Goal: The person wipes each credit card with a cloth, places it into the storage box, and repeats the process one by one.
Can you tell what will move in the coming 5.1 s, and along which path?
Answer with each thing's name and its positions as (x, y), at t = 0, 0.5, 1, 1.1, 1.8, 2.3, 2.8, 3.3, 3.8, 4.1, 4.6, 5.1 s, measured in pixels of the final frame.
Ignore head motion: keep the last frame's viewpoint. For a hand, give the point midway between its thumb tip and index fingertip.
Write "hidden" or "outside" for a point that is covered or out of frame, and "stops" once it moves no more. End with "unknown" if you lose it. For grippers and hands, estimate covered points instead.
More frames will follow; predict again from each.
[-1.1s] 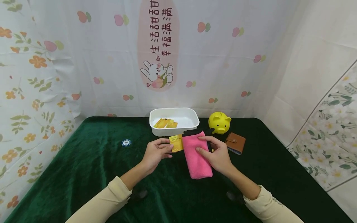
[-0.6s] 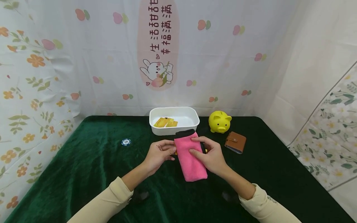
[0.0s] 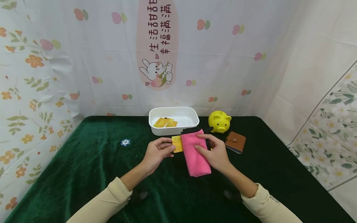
pink cloth: (196, 154) (201, 151) (205, 152) (205, 152) (210, 152) (220, 151) (227, 152) (227, 152) (225, 152) (224, 153) (213, 156) (204, 157)
yellow credit card: (178, 144) (179, 140) (169, 124) stops
yellow credit card: (208, 152) (208, 152) (208, 152) (208, 152) (208, 152) (208, 152) (210, 154) (210, 153) (210, 153) (210, 151) (200, 147) (197, 151)
left hand: (176, 144) (173, 140) (162, 126) (161, 125) (163, 128) (187, 144) (202, 150) (202, 154) (203, 151) (202, 148) (192, 145) (192, 146)
right hand: (199, 142) (205, 139) (208, 139) (208, 139) (214, 140) (225, 140) (232, 141) (231, 141) (229, 141) (229, 142) (217, 144) (208, 145)

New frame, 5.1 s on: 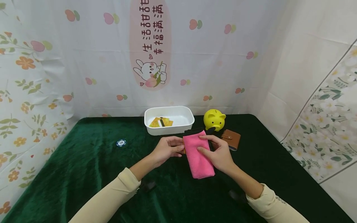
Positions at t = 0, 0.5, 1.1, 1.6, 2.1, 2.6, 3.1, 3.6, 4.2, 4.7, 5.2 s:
pink cloth: (199, 155) (199, 154) (204, 153) (207, 151) (209, 151) (209, 151) (207, 151) (200, 151) (187, 150) (189, 149) (195, 147)
yellow credit card: (188, 148) (185, 151) (187, 144) (186, 142) (185, 140) (185, 140) (179, 144) (178, 141) (176, 141) (174, 142) (176, 140)
left hand: (187, 145) (187, 145) (184, 144) (179, 142) (175, 139) (176, 141) (173, 139) (174, 142) (177, 142) (175, 142) (172, 140)
right hand: (202, 143) (201, 143) (207, 142) (210, 140) (212, 139) (211, 139) (211, 140) (203, 139) (190, 138) (191, 138) (198, 136)

